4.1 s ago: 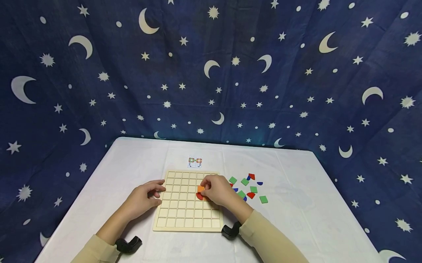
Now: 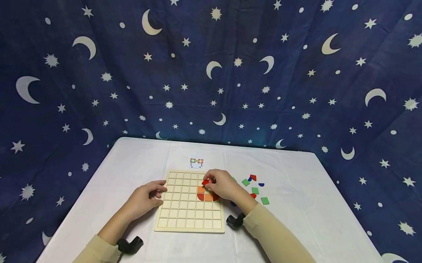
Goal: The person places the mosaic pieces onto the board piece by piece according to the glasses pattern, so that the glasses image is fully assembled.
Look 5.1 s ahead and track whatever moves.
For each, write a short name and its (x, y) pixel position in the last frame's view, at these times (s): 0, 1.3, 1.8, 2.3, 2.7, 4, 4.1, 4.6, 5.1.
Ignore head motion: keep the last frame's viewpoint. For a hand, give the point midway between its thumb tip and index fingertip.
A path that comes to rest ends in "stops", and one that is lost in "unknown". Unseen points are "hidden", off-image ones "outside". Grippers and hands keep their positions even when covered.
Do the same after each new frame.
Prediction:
green square tile: hidden hidden hidden hidden hidden (244, 195) (244, 195) (235, 191) (213, 188)
right hand: (205, 185) (202, 184) (213, 185) (226, 193) (235, 199) (246, 197) (247, 196) (237, 191) (214, 189)

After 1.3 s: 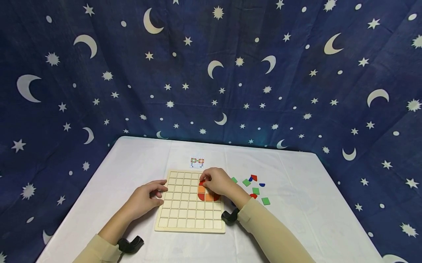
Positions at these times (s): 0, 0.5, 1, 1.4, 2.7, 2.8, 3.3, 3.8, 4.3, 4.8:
green square tile: hidden hidden hidden hidden (245, 195) (245, 195) (236, 191) (214, 188) (196, 188) (193, 189)
right hand: (203, 184) (213, 185) (227, 193) (236, 199) (247, 198) (248, 197) (238, 191) (215, 189) (198, 188) (195, 190)

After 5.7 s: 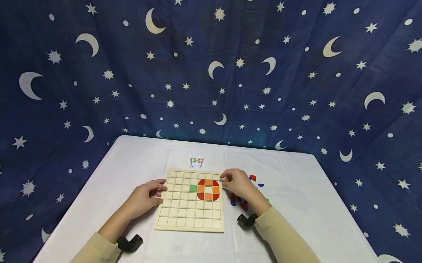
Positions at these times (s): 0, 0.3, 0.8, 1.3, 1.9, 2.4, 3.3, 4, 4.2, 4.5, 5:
green square tile: (232, 181) (232, 181) (231, 181) (222, 181) (197, 187) (186, 188) stops
right hand: (222, 183) (233, 183) (233, 183) (223, 184) (199, 189) (188, 191) (187, 191) (202, 187) (214, 186) (228, 187) (235, 199)

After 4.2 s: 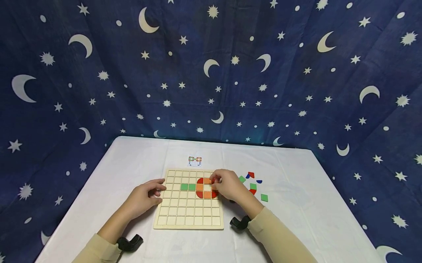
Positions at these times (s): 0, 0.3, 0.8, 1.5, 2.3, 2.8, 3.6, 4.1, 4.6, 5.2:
red quarter-circle tile: (232, 195) (232, 195) (232, 195) (229, 191) (223, 186) (204, 180) (184, 180) stops
right hand: (212, 185) (227, 185) (233, 196) (230, 194) (224, 187) (204, 181) (185, 180) (186, 181) (188, 181) (214, 181)

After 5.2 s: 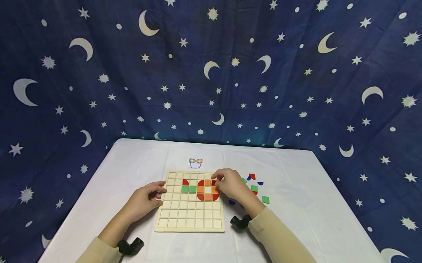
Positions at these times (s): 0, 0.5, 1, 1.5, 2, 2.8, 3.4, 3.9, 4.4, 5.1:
green square tile: (243, 180) (243, 181) (242, 181) (242, 181) (225, 178) (188, 180) (178, 180) stops
right hand: (215, 182) (236, 183) (243, 183) (242, 184) (226, 181) (187, 182) (177, 183) (178, 183) (179, 183) (193, 183)

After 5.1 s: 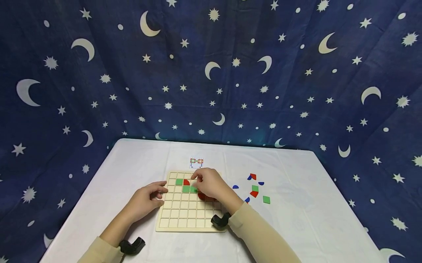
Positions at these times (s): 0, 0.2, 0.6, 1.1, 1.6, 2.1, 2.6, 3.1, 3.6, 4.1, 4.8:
red quarter-circle tile: (245, 205) (245, 205) (245, 205) (245, 205) (245, 205) (242, 207) (237, 205) (218, 196) (196, 187) (178, 181) (172, 180)
right hand: (194, 183) (200, 184) (219, 189) (240, 195) (246, 206) (243, 210) (237, 209) (218, 200) (196, 189) (177, 184) (171, 183)

